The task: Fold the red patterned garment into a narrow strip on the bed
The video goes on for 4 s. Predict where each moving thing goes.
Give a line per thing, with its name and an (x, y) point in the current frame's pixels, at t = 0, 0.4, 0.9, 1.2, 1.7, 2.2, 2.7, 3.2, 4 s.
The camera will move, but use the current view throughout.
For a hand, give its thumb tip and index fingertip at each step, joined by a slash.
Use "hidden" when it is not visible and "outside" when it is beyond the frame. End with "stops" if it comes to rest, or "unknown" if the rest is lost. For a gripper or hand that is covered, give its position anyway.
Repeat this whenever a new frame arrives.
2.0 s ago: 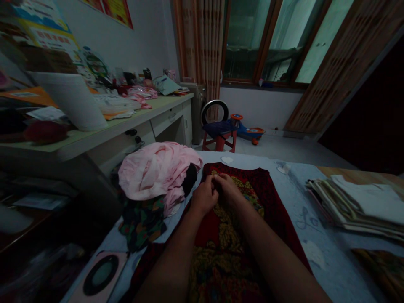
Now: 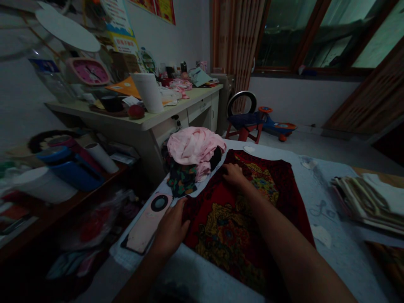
red patterned garment: (243, 206) (242, 206) (246, 208) (248, 207) (248, 206) (250, 204) (252, 207) (254, 208) (256, 207)
left hand: (185, 221)/(188, 199) (186, 228)/(182, 202) (189, 250)/(203, 237) (193, 258)/(211, 231) (196, 245)/(212, 227) (212, 247)/(224, 229) (211, 258)/(229, 233) (218, 249)/(231, 231) (220, 265)/(236, 237)
right hand: (224, 176)/(220, 169) (230, 173)/(223, 170) (236, 173)/(229, 170) (243, 173)/(241, 169) (244, 171)/(244, 168) unknown

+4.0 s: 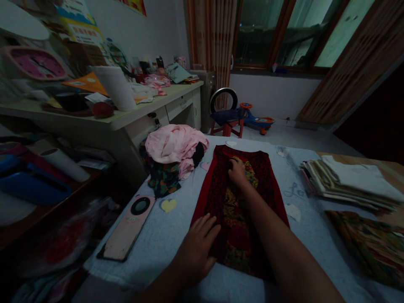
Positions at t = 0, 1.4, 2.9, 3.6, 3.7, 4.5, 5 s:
left hand: (207, 256)/(221, 226) (211, 251)/(224, 228) (220, 254)/(225, 256) (211, 239)/(216, 217) (211, 241)/(216, 218) (197, 248)/(202, 250) (189, 250)/(194, 253)
right hand: (232, 170)/(229, 161) (222, 208)/(223, 196) (229, 220)/(231, 203) (225, 217)/(226, 219) (227, 217)/(227, 220) (230, 229)/(229, 221) (229, 238)/(226, 229)

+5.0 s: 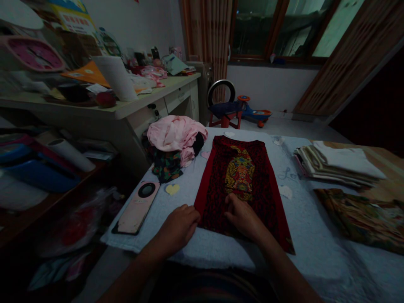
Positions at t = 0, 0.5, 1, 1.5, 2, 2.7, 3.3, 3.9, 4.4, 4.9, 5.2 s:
left hand: (193, 224)/(198, 226) (211, 216)/(217, 216) (221, 210)/(225, 193) (223, 218)/(226, 194) (216, 224)/(220, 198) (196, 211)/(194, 194) (199, 208)/(206, 196) (206, 206)/(211, 194) (185, 199)/(192, 197) (209, 210)/(212, 193) (200, 197)/(204, 191)
right hand: (228, 214)/(226, 206) (226, 221)/(222, 218) (229, 196)/(227, 200) (225, 165)/(223, 168) (214, 166)/(214, 158) (218, 178)/(216, 169) (260, 161)/(254, 163) (275, 170)/(269, 171) (262, 176)/(259, 174) (276, 170)/(270, 171) (284, 169)/(273, 170)

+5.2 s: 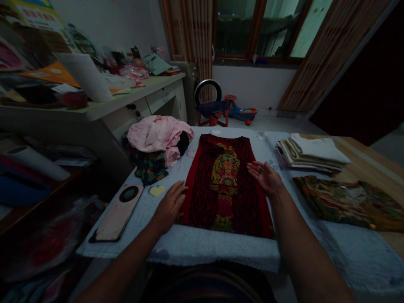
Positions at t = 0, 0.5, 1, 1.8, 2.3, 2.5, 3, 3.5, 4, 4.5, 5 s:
left hand: (184, 196)/(189, 189) (174, 189)/(182, 184) (179, 191)/(184, 184) (195, 212)/(199, 191) (195, 209)/(199, 191) (199, 188)/(202, 186) (211, 188)/(208, 173) (210, 189)/(210, 174) (208, 166)/(210, 160) (211, 168)/(210, 159) (210, 168)/(211, 159)
right hand: (264, 161)/(256, 163) (261, 163)/(256, 163) (260, 164)/(255, 163) (260, 163)/(255, 162) (258, 165)/(254, 163) (258, 165)/(254, 163) (259, 165)/(254, 163) (262, 162)/(254, 162) (255, 173)/(252, 165) (239, 166)/(236, 165) unknown

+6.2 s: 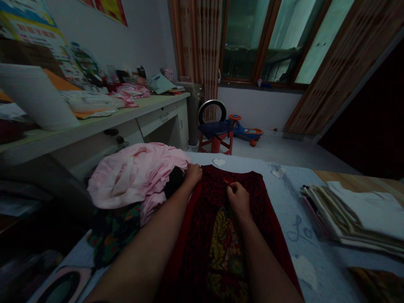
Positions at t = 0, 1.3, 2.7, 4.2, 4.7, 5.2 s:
left hand: (200, 170)/(200, 170) (207, 179)/(208, 170) (210, 182)/(213, 173) (213, 182)/(217, 183) stops
right hand: (230, 187)/(228, 188) (234, 188)/(231, 188) (230, 192)/(226, 190) (220, 202)/(213, 181) (225, 201)/(216, 190) (221, 206)/(214, 195)

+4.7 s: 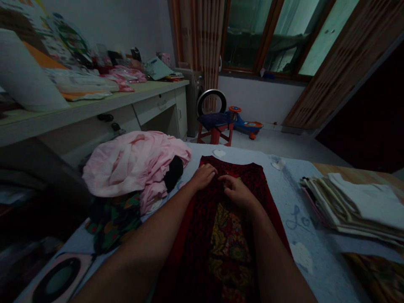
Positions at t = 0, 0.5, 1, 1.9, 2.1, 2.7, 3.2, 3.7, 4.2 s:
left hand: (214, 173)/(218, 175) (214, 173)/(218, 175) (214, 173)/(218, 175) (214, 174)/(218, 175) (214, 174)/(218, 175) (215, 173)/(218, 175) (215, 172)/(218, 174) (215, 175)/(218, 175) (219, 180)/(219, 172)
right hand: (226, 191)/(217, 181) (222, 196)/(215, 186) (228, 194)/(221, 190) (228, 195)/(221, 192) (226, 196)/(221, 196) (227, 188)/(224, 187) (229, 189)/(222, 186) (229, 184)/(230, 187) (229, 181)/(232, 179)

